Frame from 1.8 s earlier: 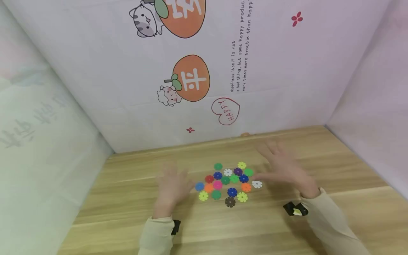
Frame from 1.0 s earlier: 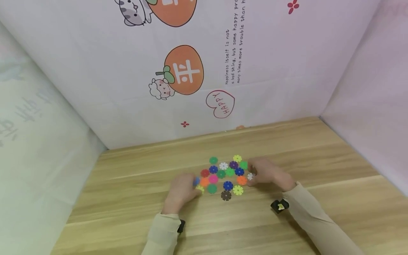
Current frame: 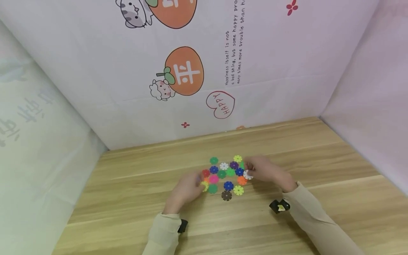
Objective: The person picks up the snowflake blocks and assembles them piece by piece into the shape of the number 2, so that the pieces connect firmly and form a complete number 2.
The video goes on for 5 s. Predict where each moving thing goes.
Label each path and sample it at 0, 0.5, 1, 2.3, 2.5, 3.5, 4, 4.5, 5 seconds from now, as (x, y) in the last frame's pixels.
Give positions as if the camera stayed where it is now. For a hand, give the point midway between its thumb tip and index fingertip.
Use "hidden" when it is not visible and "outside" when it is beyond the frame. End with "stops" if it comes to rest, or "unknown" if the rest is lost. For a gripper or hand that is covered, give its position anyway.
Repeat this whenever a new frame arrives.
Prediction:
yellow snowflake block: (205, 186) (209, 172) (211, 169) (212, 168) (212, 168) (205, 170) stops
white snowflake block: (248, 175) (226, 165) (221, 166) (219, 166) (219, 166) (213, 165) stops
left hand: (208, 184) (212, 171) (212, 168) (211, 166) (211, 165) (218, 166) stops
right hand: (251, 173) (231, 164) (226, 166) (222, 167) (221, 166) (228, 167) (236, 187) (239, 192) (237, 184)

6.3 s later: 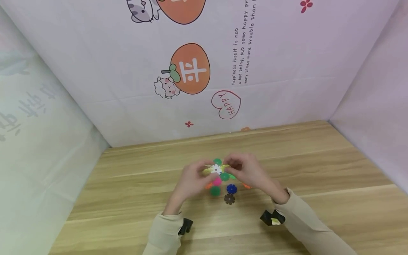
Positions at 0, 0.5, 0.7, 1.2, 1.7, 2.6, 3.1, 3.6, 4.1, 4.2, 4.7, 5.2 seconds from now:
yellow snowflake block: (224, 167) (225, 167) (224, 167) (222, 169) (221, 170) (217, 169) stops
dark blue snowflake block: (231, 189) (231, 189) (231, 189) (231, 189) (231, 189) (231, 189) (231, 188) (232, 187) (229, 181) (228, 177) (226, 167) (226, 168)
right hand: (228, 170) (228, 169) (228, 168) (227, 167) (227, 167) (232, 178) (234, 189) (237, 190) (235, 181) (233, 177) (230, 168) (230, 170)

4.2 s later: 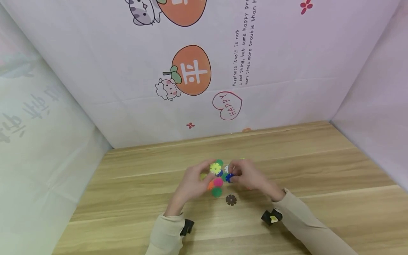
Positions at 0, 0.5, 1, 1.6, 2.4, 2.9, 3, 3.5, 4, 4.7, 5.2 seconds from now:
yellow snowflake block: (203, 176) (204, 177) (203, 175) (204, 176) (204, 173) (209, 191) (208, 190) (204, 189) (201, 189) stops
yellow snowflake block: (215, 168) (215, 168) (217, 167) (218, 168) (218, 164) (212, 173) (212, 172) (208, 171) (205, 169) stops
dark blue snowflake block: (229, 178) (228, 168) (227, 168) (228, 168) (226, 165) (221, 169) (221, 170) (216, 168) stops
right hand: (234, 178) (231, 169) (231, 170) (230, 171) (228, 167) (223, 170) (223, 170) (224, 168) (228, 182) (233, 199) (235, 199)

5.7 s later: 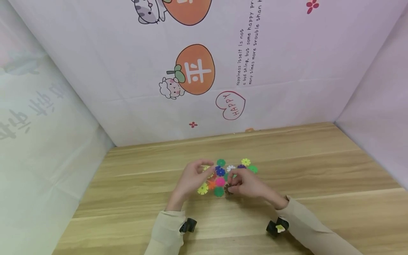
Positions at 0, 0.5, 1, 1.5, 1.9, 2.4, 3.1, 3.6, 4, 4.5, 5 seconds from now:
yellow snowflake block: (203, 189) (203, 189) (204, 189) (205, 190) (205, 189) (211, 192) (214, 201) (206, 196) stops
white snowflake block: hidden hidden hidden hidden hidden hidden (214, 192) (205, 188) stops
yellow snowflake block: (207, 169) (208, 170) (209, 171) (210, 172) (211, 172) (214, 173) (215, 185) (205, 181) stops
brown snowflake block: (228, 188) (228, 170) (228, 167) (228, 168) (228, 167) (226, 166) (223, 169) (212, 164) stops
left hand: (219, 166) (220, 167) (221, 168) (224, 171) (225, 172) (228, 171) (228, 170) (217, 165) stops
right hand: (234, 187) (234, 169) (234, 166) (233, 167) (233, 166) (232, 164) (230, 165) (227, 167) (222, 180) (219, 192) (220, 192)

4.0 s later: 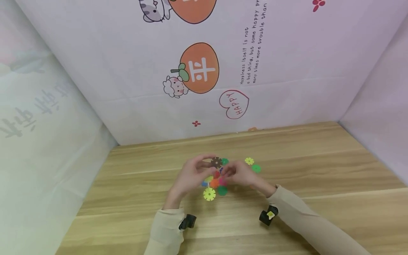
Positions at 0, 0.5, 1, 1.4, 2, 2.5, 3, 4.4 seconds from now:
yellow snowflake block: (210, 194) (210, 194) (210, 194) (212, 194) (214, 194) (215, 194) (215, 196) (220, 195)
white snowflake block: (209, 186) (209, 187) (210, 186) (211, 187) (212, 186) (214, 186) (214, 187) (218, 187)
green snowflake block: (222, 191) (222, 191) (221, 190) (222, 187) (230, 169) (233, 161) stops
right hand: (226, 179) (223, 191) (224, 191) (224, 188) (234, 168) (237, 161) (235, 163) (234, 161)

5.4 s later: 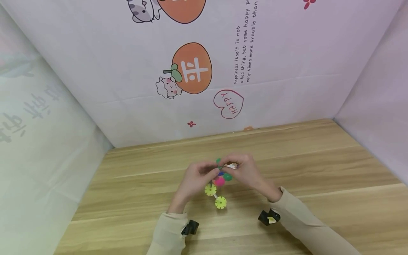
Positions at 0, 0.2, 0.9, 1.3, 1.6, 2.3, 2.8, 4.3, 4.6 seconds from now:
green snowflake block: (228, 176) (228, 176) (228, 176) (228, 176) (227, 176) (227, 176) (221, 165) (220, 158) (220, 158)
right hand: (224, 168) (223, 169) (227, 167) (229, 174) (230, 178) (231, 177) (230, 164) (227, 158) (226, 157)

